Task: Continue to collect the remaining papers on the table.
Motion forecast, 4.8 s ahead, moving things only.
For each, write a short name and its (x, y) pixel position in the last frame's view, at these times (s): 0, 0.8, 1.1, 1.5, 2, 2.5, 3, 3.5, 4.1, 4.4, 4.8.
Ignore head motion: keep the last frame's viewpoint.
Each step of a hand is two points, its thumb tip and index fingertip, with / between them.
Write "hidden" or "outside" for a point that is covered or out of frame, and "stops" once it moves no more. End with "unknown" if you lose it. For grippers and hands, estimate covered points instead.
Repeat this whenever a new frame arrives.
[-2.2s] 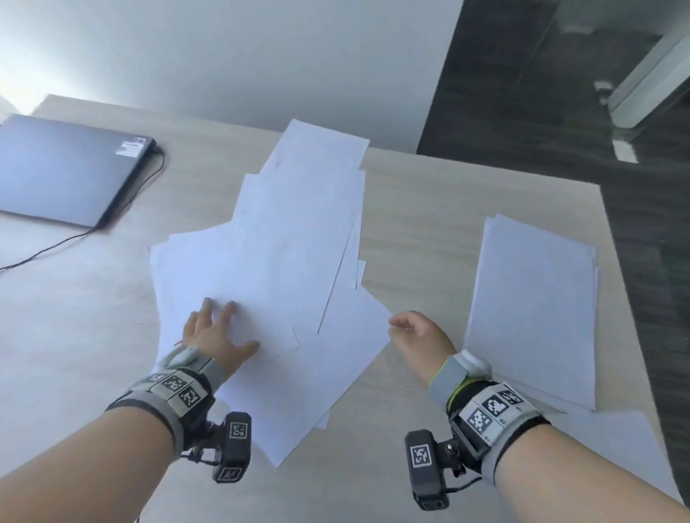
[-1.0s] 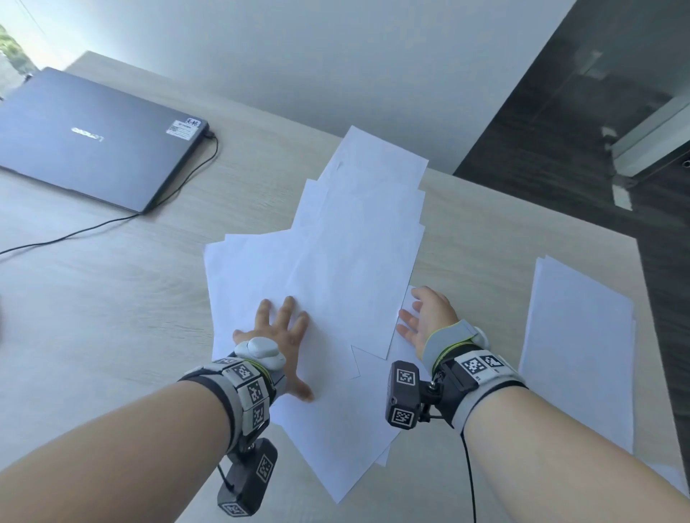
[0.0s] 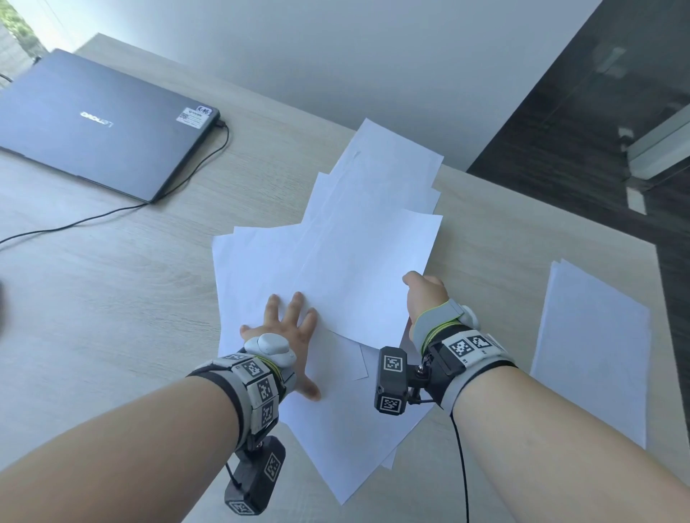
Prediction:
bunch of loose white papers: (318, 329) (322, 324) (320, 322) (319, 324) (321, 324) (326, 319) (365, 323) (390, 329) (409, 324) (397, 339) (391, 313)
left hand: (319, 400)/(312, 313) (320, 399)/(311, 313) (321, 399)/(311, 312) (321, 398)/(311, 313) (321, 397)/(311, 312) (324, 398)/(313, 316) (336, 263)/(303, 237) (340, 272)/(317, 230) (334, 324)/(340, 311) (352, 357)/(356, 363) (343, 359)/(347, 345)
right hand: (407, 277)/(411, 282) (388, 283)/(414, 251) (391, 282)/(415, 251) (384, 276)/(414, 242) (382, 273)/(417, 235) (404, 271)/(405, 270) (462, 317)/(464, 322) (466, 331)/(464, 332) (474, 339)/(473, 333) (448, 344)/(446, 340) (459, 338)/(450, 340)

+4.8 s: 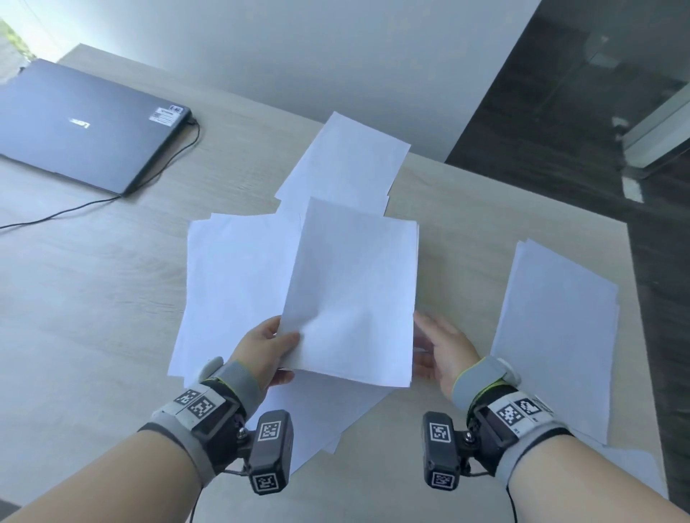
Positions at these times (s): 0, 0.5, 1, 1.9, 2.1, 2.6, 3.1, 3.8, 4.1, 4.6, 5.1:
bunch of loose white papers: (350, 293) (408, 285) (414, 314) (387, 348) (400, 356) (399, 355) (362, 341) (338, 333) (335, 337) (335, 339) (342, 360)
left hand: (299, 335)/(304, 323) (306, 336)/(258, 302) (287, 339)/(254, 305) (334, 353)/(318, 321) (324, 358)/(288, 307) (313, 348)/(291, 327) (261, 324)/(231, 308) (249, 330)/(188, 309) (251, 346)/(205, 311) (249, 338)/(228, 335) (266, 367)/(262, 359)
right hand: (412, 313)/(408, 317) (434, 329)/(431, 324) (436, 352)/(431, 345) (435, 376)/(429, 376) (446, 380)/(440, 382) (449, 381)/(443, 383) (423, 364)/(418, 361) (396, 355)/(390, 354) (393, 358)/(386, 357) (392, 360)/(385, 359) (406, 379)/(399, 377)

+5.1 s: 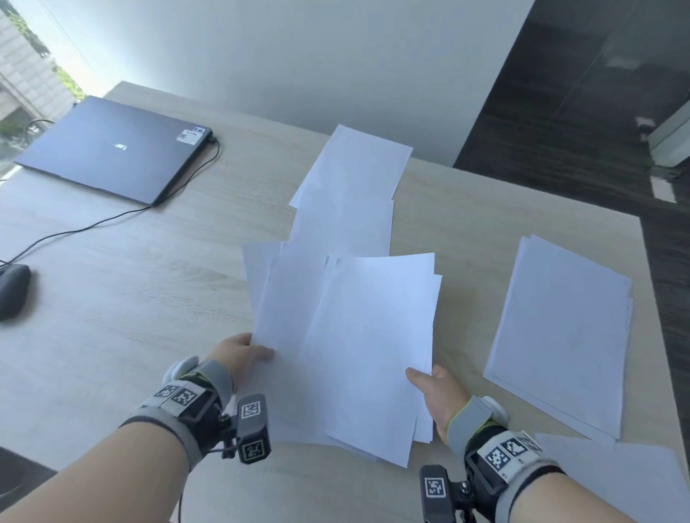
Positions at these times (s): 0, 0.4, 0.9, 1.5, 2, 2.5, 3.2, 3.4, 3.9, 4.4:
bunch of loose white papers: (345, 350) (350, 362) (348, 361) (340, 405) (304, 349) (296, 313) (300, 305) stops
single white paper sheet: (343, 229) (354, 231) (388, 240) (415, 270) (476, 271) (305, 314) hidden hidden hidden hidden
single white paper sheet: (354, 176) (354, 176) (354, 176) (354, 176) (354, 176) (354, 176) (351, 175) (362, 185) (391, 193) (369, 220)
left hand: (274, 355)/(271, 348) (318, 367)/(313, 353) (314, 371)/(305, 353) (298, 392)/(303, 366) (252, 353)/(253, 341) (264, 298)/(246, 313) (265, 306)/(261, 311) stops
right hand: (407, 369)/(401, 368) (391, 365)/(393, 379) (417, 340)/(421, 332) (437, 327)/(424, 337) (478, 322)/(479, 318) (355, 328)/(354, 334) (356, 235)/(360, 215) (357, 231)/(374, 230) (372, 237)/(399, 225) (383, 264)/(388, 276)

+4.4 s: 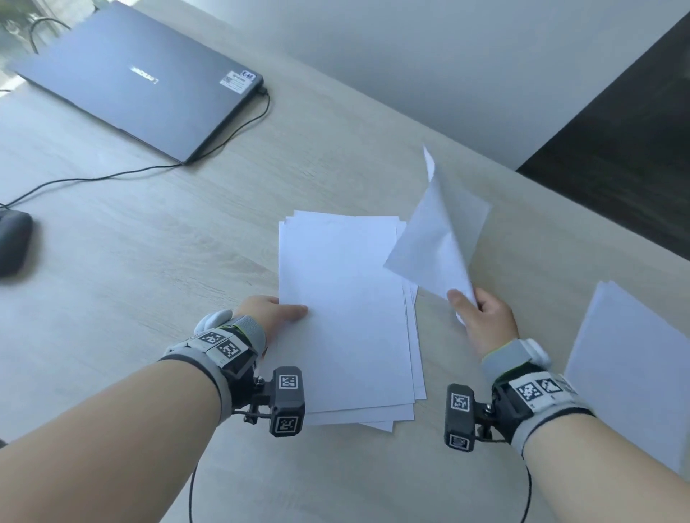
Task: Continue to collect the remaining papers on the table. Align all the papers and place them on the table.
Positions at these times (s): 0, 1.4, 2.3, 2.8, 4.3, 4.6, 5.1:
bunch of loose white papers: (347, 318) (573, 330) (570, 419) (568, 430) outside outside (669, 410)
stack of white paper: (636, 372) (636, 372) (636, 372) (636, 372) (675, 400) (655, 367) (618, 381)
left hand: (306, 312)/(297, 318) (489, 355)/(485, 325) (515, 400)/(512, 368) (519, 400)/(522, 385) (621, 388)/(626, 370) (648, 390)/(607, 350) (628, 416)/(607, 366)
right hand: (452, 292)/(453, 306) (615, 408)/(626, 410) (607, 448)/(611, 436) (618, 480)/(609, 473) outside outside outside

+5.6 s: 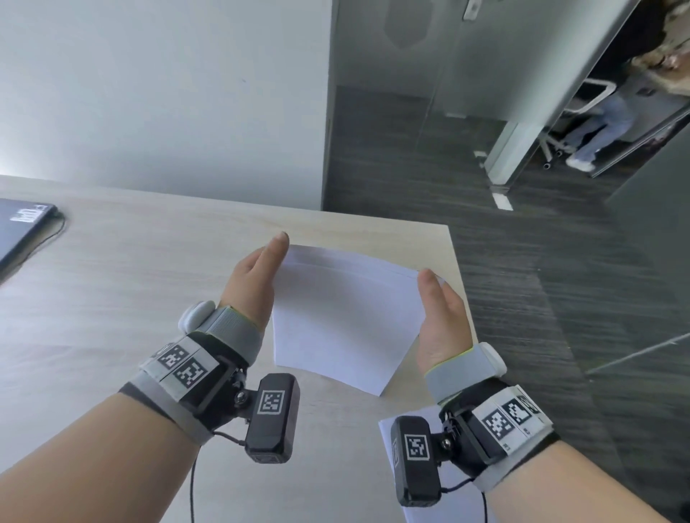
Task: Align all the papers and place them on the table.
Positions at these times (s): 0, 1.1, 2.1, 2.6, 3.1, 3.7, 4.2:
bunch of loose white papers: (345, 315) (346, 330) (401, 367) (471, 510) (475, 518) (439, 453) (369, 317)
stack of white paper: (442, 480) (442, 480) (442, 480) (442, 480) outside (444, 459) (370, 317)
left hand: (284, 230)/(300, 253) (300, 257)/(304, 260) (354, 349)/(362, 338) (418, 488)/(408, 503) (414, 474)/(414, 472) (402, 407)/(379, 382) (324, 325)/(325, 307)
right hand: (420, 268)/(402, 279) (416, 286)/(399, 291) (454, 368)/(446, 355) (521, 501)/(520, 495) (522, 504)/(531, 507) (492, 455)/(488, 428) (410, 341)/(403, 319)

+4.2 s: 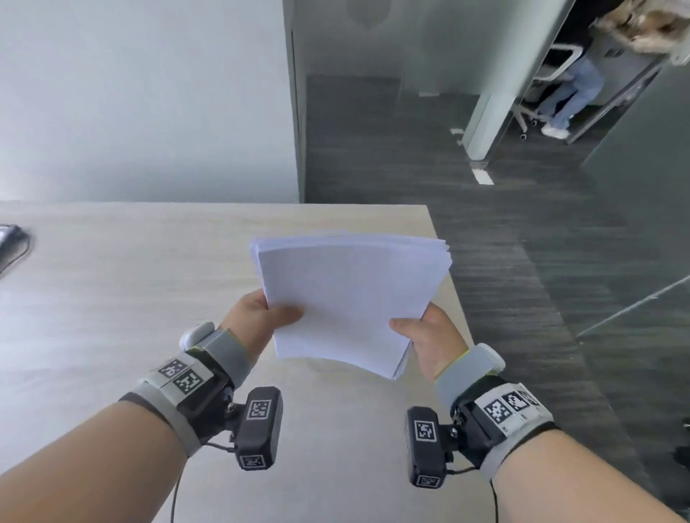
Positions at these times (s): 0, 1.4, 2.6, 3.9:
bunch of loose white papers: (347, 304) (343, 326) (344, 327) (336, 374)
left hand: (302, 317)/(303, 300) (316, 297)/(304, 295) (311, 339)/(302, 332) (301, 366)/(285, 355)
right hand: (390, 324)/(382, 302) (424, 279)/(395, 289) (375, 347)/(376, 335) (381, 356)/(384, 351)

